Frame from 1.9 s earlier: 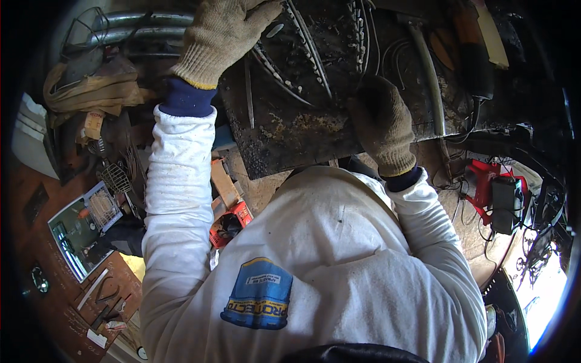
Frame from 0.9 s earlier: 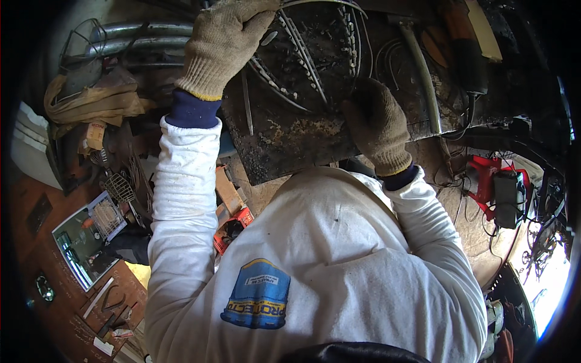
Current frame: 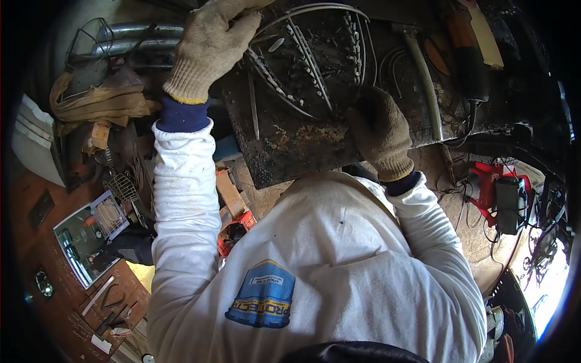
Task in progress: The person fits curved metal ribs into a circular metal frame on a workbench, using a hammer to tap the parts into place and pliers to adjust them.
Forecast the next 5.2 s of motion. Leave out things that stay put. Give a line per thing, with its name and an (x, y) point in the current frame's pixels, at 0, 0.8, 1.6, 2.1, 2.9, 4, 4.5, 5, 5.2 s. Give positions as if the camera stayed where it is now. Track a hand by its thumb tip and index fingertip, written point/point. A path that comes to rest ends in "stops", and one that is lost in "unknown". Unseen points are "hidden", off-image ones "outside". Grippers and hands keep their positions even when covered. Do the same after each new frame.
curved metal rod: (301, 11) (308, 19) (298, 22) (303, 24) (303, 29) (304, 23) stops
left hand: (256, 19)/(262, 3) (279, 38)/(283, 22) (249, 27)/(248, 12) (266, 28)/(266, 16) (278, 25)/(284, 17) (279, 19)/(283, 10) (277, 22)/(280, 8) (278, 44)/(278, 30) (275, 42)/(277, 29)

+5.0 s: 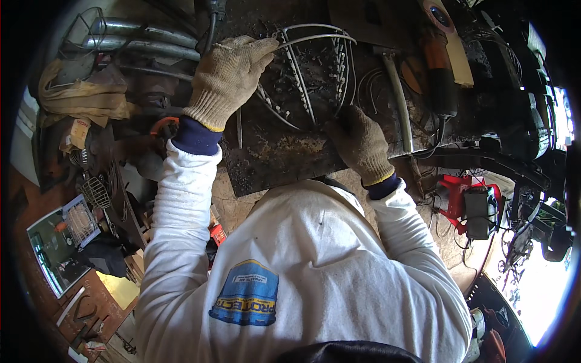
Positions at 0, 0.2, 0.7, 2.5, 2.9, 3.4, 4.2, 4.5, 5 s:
curved metal rod: (298, 41) (299, 40) (303, 42) (278, 149) (290, 148) (290, 152) (285, 150) stops
left hand: (269, 58)/(271, 44) (266, 56)/(270, 44) (264, 58)/(269, 47) (240, 160)/(244, 153) (253, 155)/(254, 148) (262, 157)/(261, 149) (250, 60)/(238, 41) (248, 47)/(246, 39) (255, 55)/(244, 37)
right hand: (330, 124)/(339, 120) (331, 123)/(338, 120) (330, 123)/(338, 119) (331, 120)/(337, 117) (375, 61)/(383, 48) (360, 25)/(362, 23) (337, 119)/(343, 99) (335, 115)/(344, 95) (328, 126)/(341, 103)

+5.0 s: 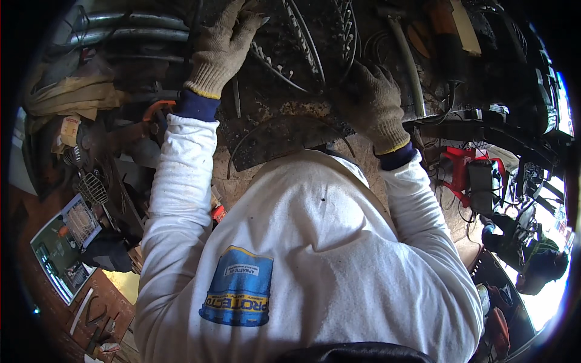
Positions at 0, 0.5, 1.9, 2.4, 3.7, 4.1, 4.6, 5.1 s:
left hand: (249, 20)/(236, 4) (243, 13)/(240, 3) (266, 52)/(246, 7) outside outside outside outside (262, 2)/outside
right hand: (334, 89)/(346, 65) (327, 92)/(347, 60) (327, 93)/(353, 57) (319, 100)/(353, 57) (319, 101)/(354, 58) (319, 100)/(355, 58) (320, 101)/(354, 59) (324, 103)/(352, 60)

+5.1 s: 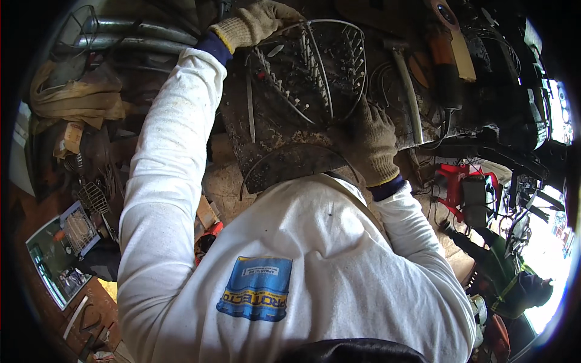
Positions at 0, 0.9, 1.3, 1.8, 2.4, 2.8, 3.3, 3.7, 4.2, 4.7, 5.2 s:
metal-handled hammer: (408, 83) (408, 83) (408, 83) (408, 83) (404, 72) (400, 74) (417, 71) (394, 125) (374, 135) (380, 133) (409, 109)
left hand: (279, 28)/(294, 19) (302, 21)/(298, 29) (298, 20)/(294, 27) (282, 37)/(272, 19) (298, 32)/(281, 9) (326, 83)/(330, 37) (300, 112)/(321, 47) (313, 109)/(330, 39) (312, 113)/(327, 38) (312, 115)/(325, 40) (288, 23)/(279, 12)
right hand: (332, 131)/(359, 92) (333, 128)/(357, 92) (333, 128)/(359, 92) (339, 129)/(348, 112) (382, 106)/(396, 90) (396, 91)/(412, 79) (412, 94)/(419, 86) (384, 151)/(388, 137) (372, 160)/(385, 133) (376, 158)/(387, 134) (403, 130)/(402, 122)

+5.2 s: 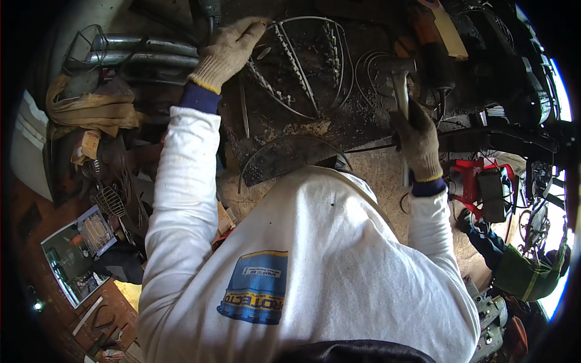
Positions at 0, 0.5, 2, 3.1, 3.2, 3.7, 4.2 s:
curved metal rod: (292, 135) (292, 135) (282, 57) (290, 37) (292, 37) stops
metal-handled hammer: (401, 94) (398, 72) hidden hidden hidden hidden hidden
left hand: (265, 27)/(258, 19) (266, 30)/(265, 44) (233, 100)/(227, 92) (239, 82)/(232, 74) (244, 80)/(237, 73) (245, 76)/(240, 73) (246, 74)/(240, 73)
right hand: (394, 113)/(394, 106) (391, 76)/(396, 66) (341, 66)/(340, 53) (355, 35)/(356, 26) stops

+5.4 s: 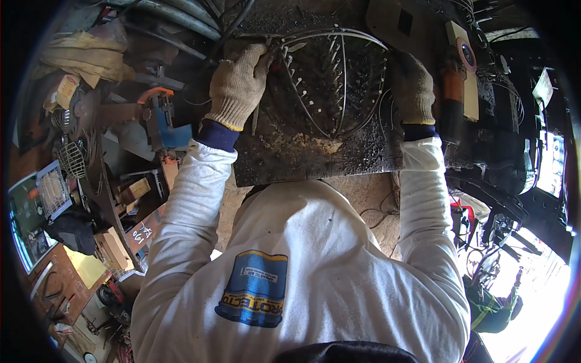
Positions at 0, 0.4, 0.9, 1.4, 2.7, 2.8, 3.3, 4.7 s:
curved metal rod: (334, 34) (333, 38) (335, 44) (335, 44) (334, 53) (334, 53) (334, 38) (335, 41)
left hand: (268, 56)/(265, 48) (268, 57)/(264, 49) (270, 64)/(266, 55) (272, 64)/(267, 56) (274, 69)/(268, 65) (274, 70)/(268, 65) (269, 56)/(266, 48) (272, 62)/(265, 56)
right hand: (393, 58)/(395, 51) (393, 64)/(395, 56) (391, 68)/(393, 59) (391, 66)/(395, 60) (391, 71)/(396, 64) (390, 72)/(394, 63) stops

